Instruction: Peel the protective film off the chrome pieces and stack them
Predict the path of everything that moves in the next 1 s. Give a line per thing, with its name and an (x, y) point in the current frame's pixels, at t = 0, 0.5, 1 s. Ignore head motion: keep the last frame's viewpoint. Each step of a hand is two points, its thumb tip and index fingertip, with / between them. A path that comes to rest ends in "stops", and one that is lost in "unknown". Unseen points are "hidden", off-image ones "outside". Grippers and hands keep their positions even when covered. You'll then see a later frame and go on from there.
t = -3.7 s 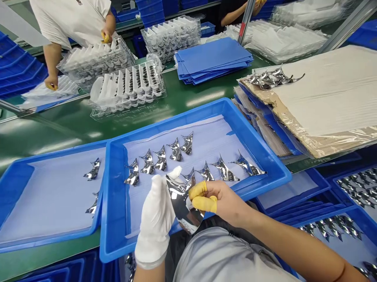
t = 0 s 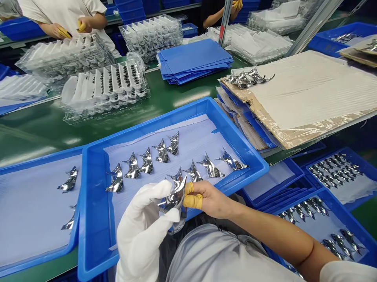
curved chrome piece: (175, 201) (177, 206) (170, 209)
left hand: (170, 206)/(158, 189) (166, 185)/(166, 172) (160, 184)/(163, 175)
right hand: (182, 202)/(184, 207) (182, 205)/(187, 209) (174, 202)/(180, 205)

